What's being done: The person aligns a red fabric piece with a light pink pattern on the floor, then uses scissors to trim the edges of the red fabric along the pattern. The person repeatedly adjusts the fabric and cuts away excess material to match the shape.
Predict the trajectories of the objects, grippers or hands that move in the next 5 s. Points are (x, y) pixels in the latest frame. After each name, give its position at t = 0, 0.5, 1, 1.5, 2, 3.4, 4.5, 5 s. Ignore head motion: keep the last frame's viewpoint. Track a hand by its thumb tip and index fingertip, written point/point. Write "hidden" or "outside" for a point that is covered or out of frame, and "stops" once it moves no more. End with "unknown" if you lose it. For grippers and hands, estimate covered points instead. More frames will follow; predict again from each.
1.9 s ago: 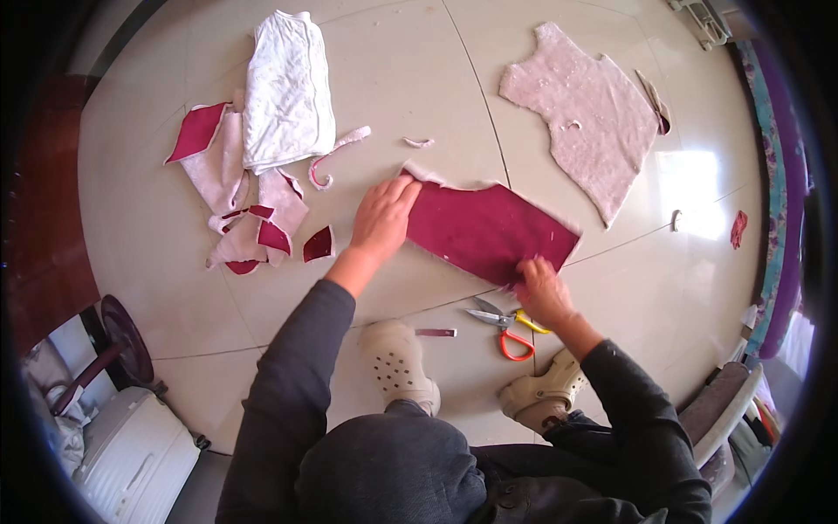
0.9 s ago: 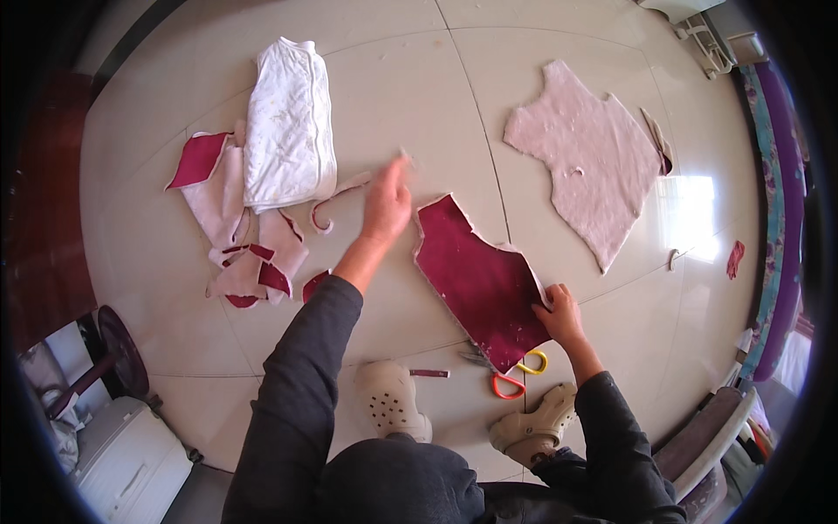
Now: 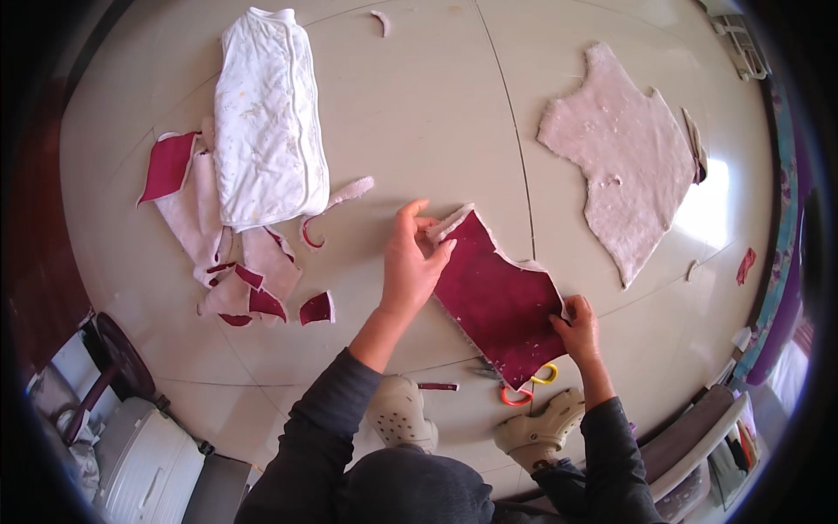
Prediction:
red fleece-backed vest front panel: (495, 301) (499, 302) (537, 331) (582, 339) (582, 339) (582, 339) (498, 302) (580, 340)
light pink fleece vest back panel: (618, 155) (618, 155) (618, 155) (645, 141) (611, 221) (605, 228) (636, 237) (636, 237)
left hand: (449, 241)/(426, 203) (432, 225)/(421, 202) (460, 296)/(466, 268) (497, 291)/(505, 267) (533, 157)/(507, 168) (547, 312)/(559, 300) (431, 331)/(417, 333) (468, 324)/(456, 315)
right hand: (552, 319)/(564, 309) (558, 304)/(567, 290) (583, 258)/(590, 241) (640, 226)/(664, 212) (592, 306)/(599, 289) (658, 222)/(667, 208) (529, 336)/(534, 324) (557, 293)/(531, 279)

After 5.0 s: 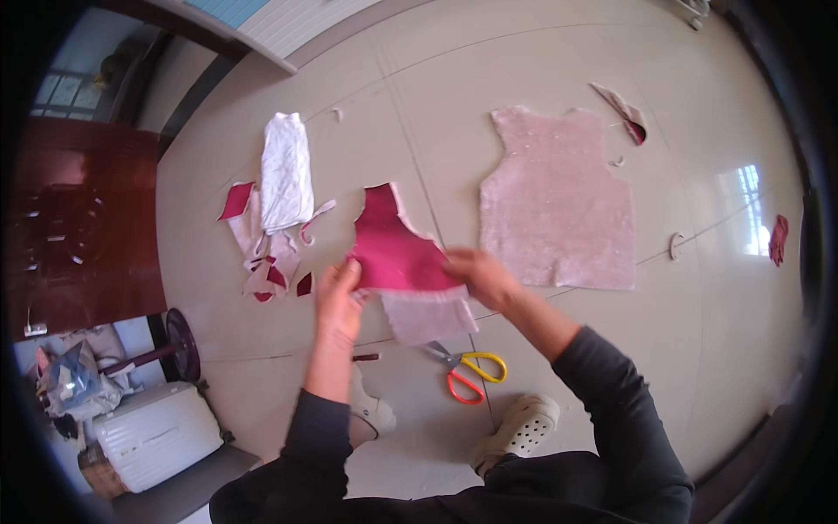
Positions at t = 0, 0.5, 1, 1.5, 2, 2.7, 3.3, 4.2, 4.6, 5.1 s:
red fleece-backed vest front panel: (397, 252) (576, 123) (575, 204) (580, 219) (605, 228) (598, 230) (590, 230) (585, 231) (588, 230) (593, 232)
red fleece-backed vest front panel: (426, 314) (426, 314) (426, 314) (426, 314) (426, 314) (426, 314) (426, 314) (426, 314) (426, 314) (412, 268)
left hand: (350, 259)/(351, 259) (474, 148)/(465, 135) (523, 252)/(511, 238) (527, 174)/(516, 160) (564, 165)/(573, 143) (562, 168)/(575, 150) (556, 213)/(541, 189) (537, 286)/(528, 273) (530, 297)/(523, 277) (354, 258)/(347, 256)
right hand: (444, 256)/(434, 254) (622, 130)/(607, 103) (599, 261)/(609, 248) (587, 290)/(596, 279) (599, 299)/(604, 289) (597, 309)/(598, 305) (601, 301)/(599, 304) (604, 300)/(605, 304) (611, 287)/(616, 280) (460, 333)/(469, 325)

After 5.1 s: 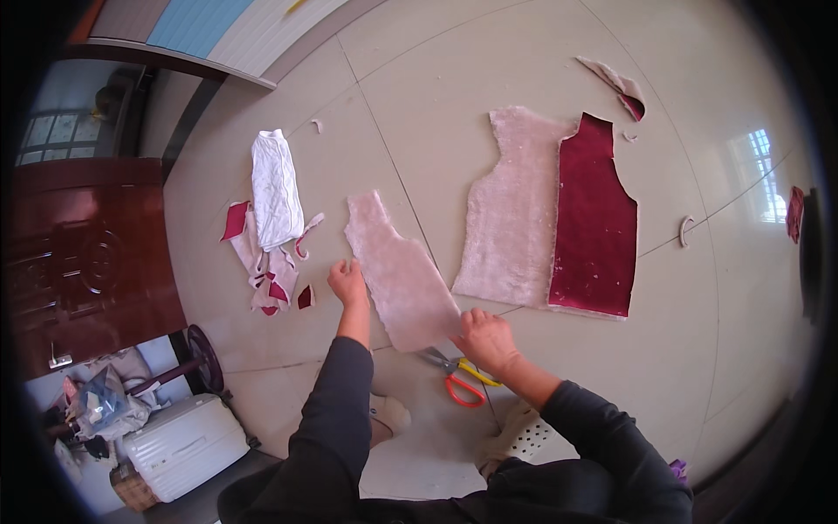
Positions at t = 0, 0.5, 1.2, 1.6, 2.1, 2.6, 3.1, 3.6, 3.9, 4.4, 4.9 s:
red fleece-backed vest front panel: (399, 278) (406, 284) (520, 248) (537, 270) (526, 240) (518, 205) stops
left hand: (355, 264)/(348, 263) (367, 234)/(355, 214) (449, 232)/(455, 214) (506, 250)/(503, 243) (501, 165)/(497, 162) (497, 141)/(495, 138) (502, 142)/(494, 146) (499, 144)/(492, 147) (501, 140)/(493, 145) (525, 196)/(526, 177) (501, 279)/(508, 269)
right hand: (460, 336)/(469, 328) (464, 327)/(468, 310) (523, 286)/(502, 294) (519, 311)/(512, 310) (516, 329)/(519, 306) (524, 291)/(526, 281) (529, 297)/(534, 289) (534, 298)/(537, 289) (537, 298)/(538, 290) (535, 306)/(536, 310) (581, 310)/(584, 308)

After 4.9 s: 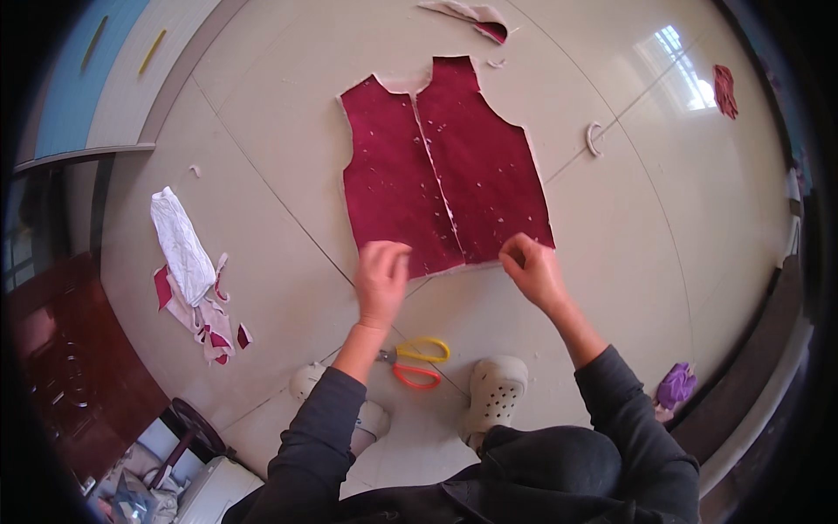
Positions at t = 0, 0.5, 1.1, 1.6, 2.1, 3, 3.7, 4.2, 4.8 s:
left hand: (401, 257)/(404, 245) (430, 264)/(435, 259) (423, 263)/(431, 256) (425, 267)/(433, 260) (436, 180)/(435, 178) (411, 99)/(404, 102) (408, 113)/(395, 105) (414, 207)/(412, 196) (425, 267)/(428, 259)
right hand: (501, 258)/(504, 255) (490, 248)/(483, 241) (472, 260)/(465, 254) (480, 246)/(477, 237) (489, 247)/(485, 239) (503, 254)/(498, 247) (480, 269)/(480, 254) (480, 275)/(473, 252) (482, 257)/(481, 247)

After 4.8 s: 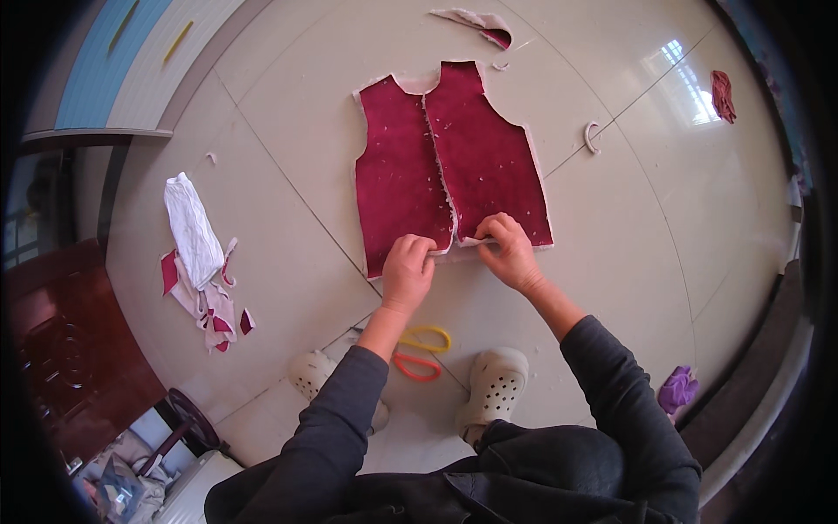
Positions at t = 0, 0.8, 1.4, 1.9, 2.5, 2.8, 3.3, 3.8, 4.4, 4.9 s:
red fleece-backed vest front panel: (484, 160) (486, 161) (490, 163) (484, 169) (489, 169) (488, 178) (488, 178) (494, 165) (486, 166) (486, 166)
left hand: (429, 257)/(431, 248) (442, 260)/(448, 248) (414, 277)/(419, 264) (406, 265)/(411, 253) (486, 176)/(494, 166) (490, 130)/(493, 125) (495, 134)/(498, 127) (479, 249)/(488, 236) (370, 275)/(365, 266) (393, 270)/(372, 261)
right hand: (484, 247)/(483, 238) (478, 254)/(473, 246) (517, 256)/(506, 244) (513, 257)/(503, 245) (539, 249)/(548, 247) (534, 249)/(541, 251) (535, 254)/(540, 255) (552, 253)/(548, 242) (510, 257)/(506, 245) (497, 255)/(487, 234)

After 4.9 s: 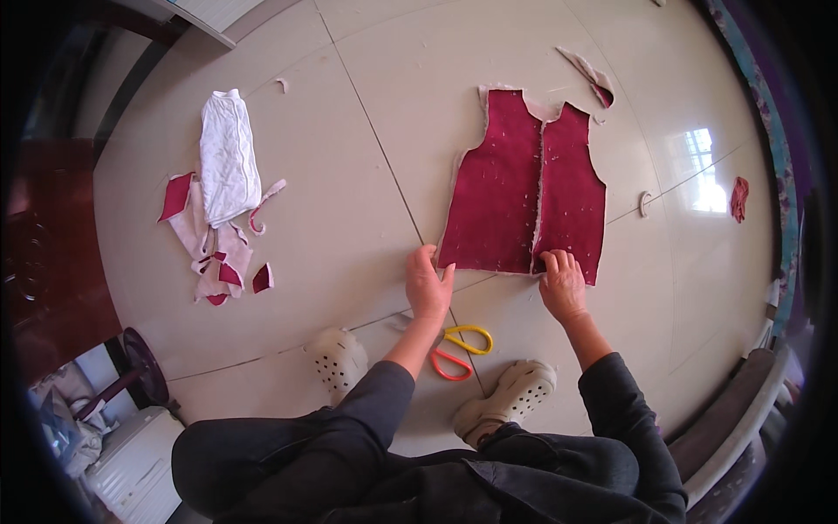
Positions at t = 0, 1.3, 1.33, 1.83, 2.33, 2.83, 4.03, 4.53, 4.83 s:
red fleece-backed vest front panel: (571, 194) (571, 194) (571, 194) (571, 194) (571, 194) (571, 194) (591, 190) stops
red fleece-backed vest front panel: (494, 187) (499, 183) (500, 185) (490, 185) (493, 186) (489, 185) (551, 248) (552, 257) (562, 244)
left hand: (449, 265)/(433, 250) (447, 264)/(454, 259) (444, 262)/(450, 259) (433, 229)/(440, 219) (456, 159)/(448, 156) (451, 157)/(432, 150) (485, 218)/(472, 206) (485, 229)/(471, 217) (500, 190)/(492, 176)
right hand: (547, 276)/(545, 256) (563, 287)/(563, 271) (563, 288)/(564, 270) (560, 283)/(557, 270) (537, 284)/(528, 260) (535, 280)/(529, 258) (583, 269)/(595, 242) (519, 214)/(528, 177) (521, 219)/(532, 180)

